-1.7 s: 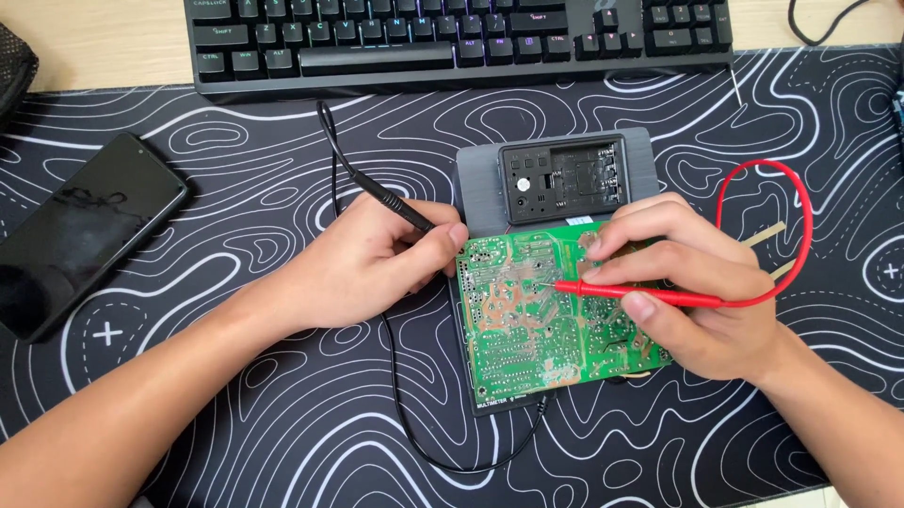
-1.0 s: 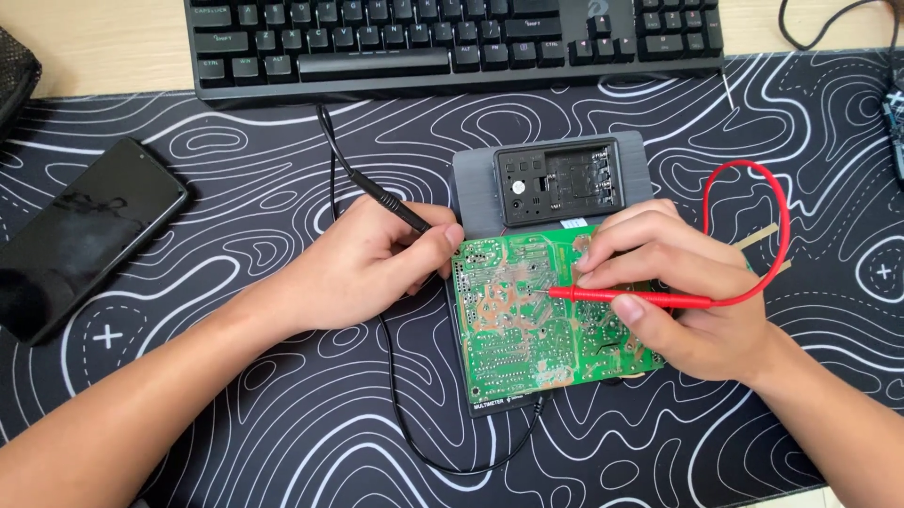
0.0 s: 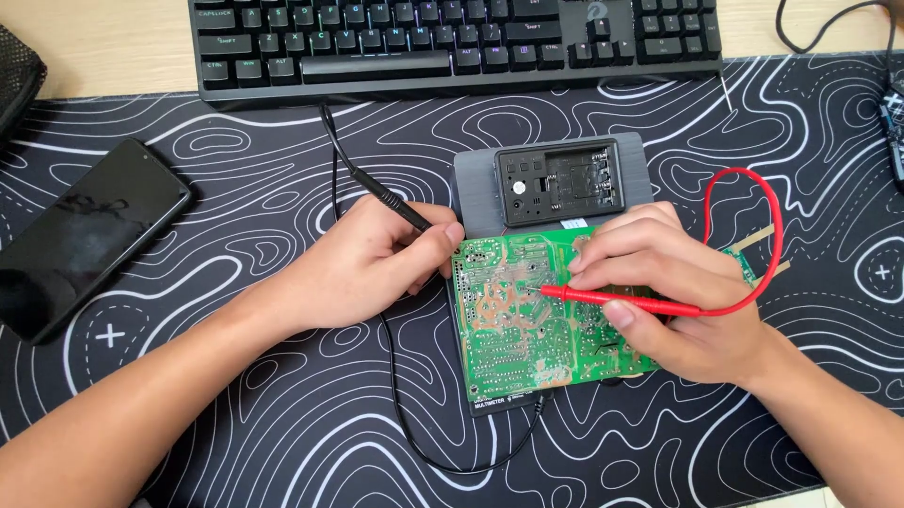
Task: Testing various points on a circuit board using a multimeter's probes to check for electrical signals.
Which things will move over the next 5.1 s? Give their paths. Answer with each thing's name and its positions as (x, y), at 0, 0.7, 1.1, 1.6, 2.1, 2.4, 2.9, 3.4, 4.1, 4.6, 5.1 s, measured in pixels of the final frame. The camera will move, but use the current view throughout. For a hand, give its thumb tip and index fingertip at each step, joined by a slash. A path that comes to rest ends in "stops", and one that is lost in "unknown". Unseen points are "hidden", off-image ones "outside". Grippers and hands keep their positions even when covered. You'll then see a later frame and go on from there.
left hand: (457, 229)/(435, 284) (457, 229)/(437, 283) (457, 228)/(437, 281) (457, 227)/(438, 285) (457, 225)/(422, 290) (457, 221)/(430, 279) (458, 221)/(425, 279) (461, 220)/(409, 283) (460, 220)/(405, 284) (459, 220)/(402, 283) (460, 220)/(410, 276)
right hand: (606, 305)/(579, 288) (611, 303)/(581, 289) (618, 298)/(585, 285) (615, 298)/(584, 287) (619, 295)/(587, 282) (616, 301)/(586, 278) (609, 299)/(579, 280) (604, 305)/(579, 281) (585, 304)/(572, 274) (585, 315)/(564, 289) (589, 314)/(561, 287)

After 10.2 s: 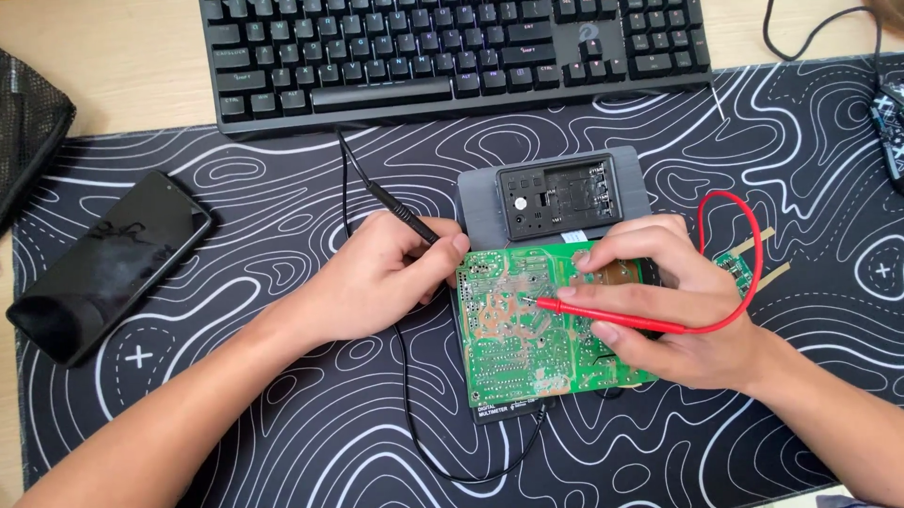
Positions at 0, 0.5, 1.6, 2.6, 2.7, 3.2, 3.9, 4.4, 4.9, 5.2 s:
red multimeter probe: (607, 316) (616, 312) (648, 297) (646, 300) (644, 301) (636, 300) (620, 303) (641, 299) (654, 291) (659, 288)
left hand: (463, 238)/(432, 293) (463, 239)/(416, 303) (463, 239)/(423, 299) (463, 240)/(420, 297) (464, 239)/(417, 298) (464, 241)/(414, 299) (463, 239)/(424, 303) stops
right hand: (599, 318)/(566, 299) (605, 314)/(573, 296) (634, 298)/(609, 288) (630, 300)/(604, 292) (631, 301)/(602, 294) (624, 300)/(596, 293) (612, 308)/(580, 290) (628, 297)/(600, 293) (642, 289)/(616, 284) (647, 285)/(622, 283)

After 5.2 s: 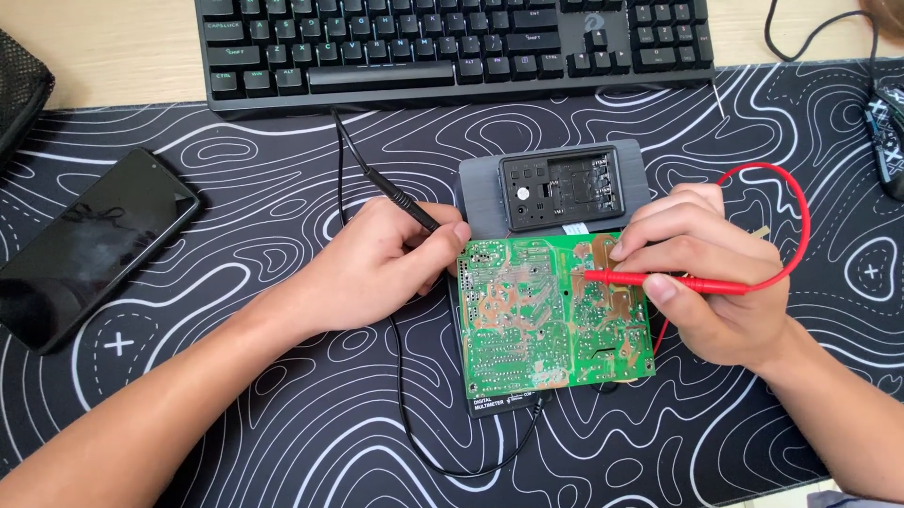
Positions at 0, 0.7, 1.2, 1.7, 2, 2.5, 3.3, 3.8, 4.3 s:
red multimeter probe: (661, 282) (654, 279) (662, 274) (662, 274) (665, 275) (652, 296) (629, 296) (634, 269) (668, 294)
black multimeter probe: (408, 205) (407, 204) (406, 205) (406, 206) (404, 207) (402, 186) (405, 224) (399, 232) (384, 228)
left hand: (466, 227)/(423, 291) (464, 228)/(421, 291) (463, 228)/(424, 289) (462, 227)/(423, 290) (461, 227)/(428, 286) (454, 212)/(430, 255) (463, 235)/(440, 285) (458, 245)/(413, 289) (444, 235)/(414, 268)
right hand: (650, 279)/(623, 277) (642, 278)/(617, 269) (649, 270)/(622, 264) (649, 270)/(625, 267) (650, 270)/(627, 267) (638, 297)/(609, 282) (598, 297)/(597, 310) (604, 266)/(609, 284) (648, 302)/(626, 278)

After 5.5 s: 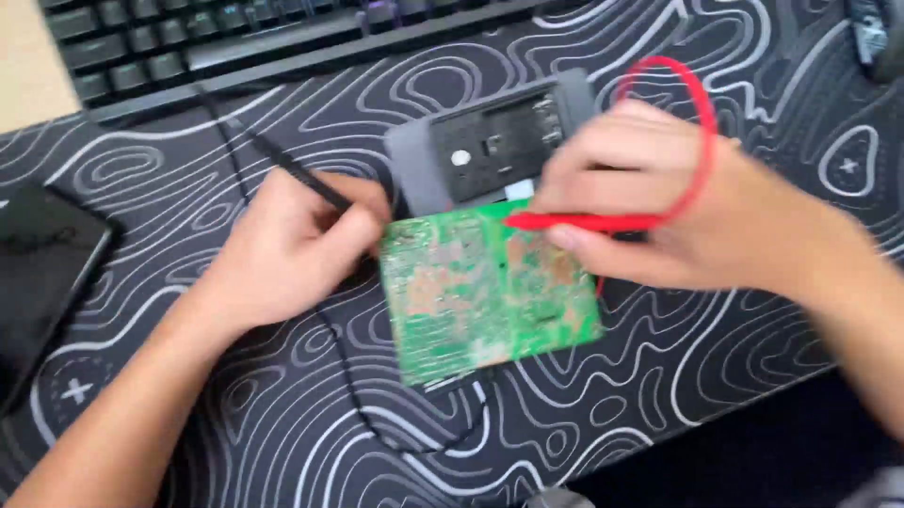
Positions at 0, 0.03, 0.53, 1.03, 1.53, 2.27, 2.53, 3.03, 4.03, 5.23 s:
red multimeter probe: (579, 222) (580, 221) (558, 254) (555, 260) (543, 264) (544, 279) (546, 286) (548, 287) (550, 281) (553, 265)
black multimeter probe: (314, 183) (316, 189) (302, 223) (300, 228) (306, 210) (307, 214) (304, 220) (302, 220) (302, 223) (313, 211)
left hand: (376, 228)/(364, 265) (375, 224)/(366, 262) (378, 217)/(349, 275) (376, 216)/(343, 273) (372, 209)/(338, 265) (373, 211)/(342, 273) (374, 215)/(337, 269) (373, 215)/(336, 269) (372, 216)/(342, 270) (368, 207)/(371, 269)
right hand: (556, 245)/(539, 225) (550, 233)/(528, 217) (537, 259)/(519, 238) (537, 261)/(514, 248) (502, 269)/(492, 255) (506, 274)/(497, 267) (509, 280)/(499, 273) (511, 279)/(505, 272) (514, 271)/(509, 264) (515, 258)/(495, 258)

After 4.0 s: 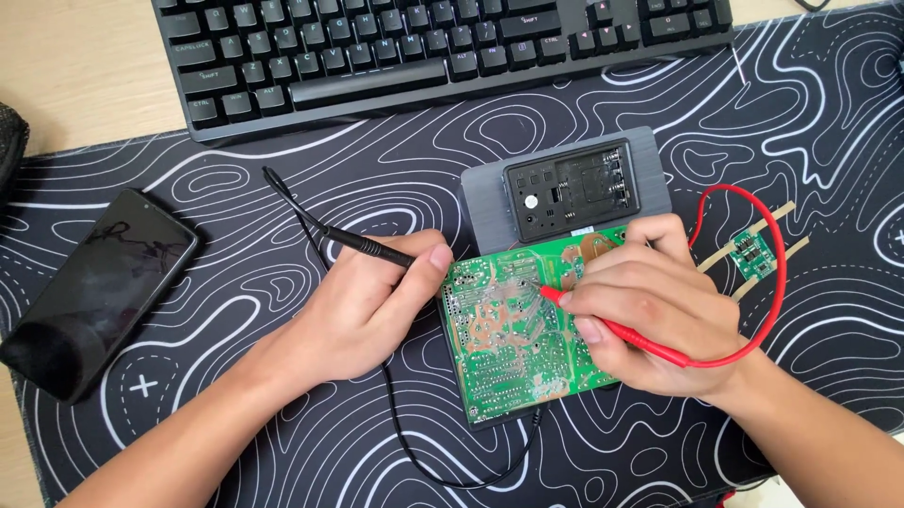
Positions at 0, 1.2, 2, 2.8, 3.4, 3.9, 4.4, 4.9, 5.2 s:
red multimeter probe: (613, 329) (622, 315) stops
left hand: (443, 249)/(406, 297) (439, 240)/(433, 298) stops
right hand: (577, 315)/(571, 308) (586, 305)/(564, 302) (583, 298)/(564, 299) stops

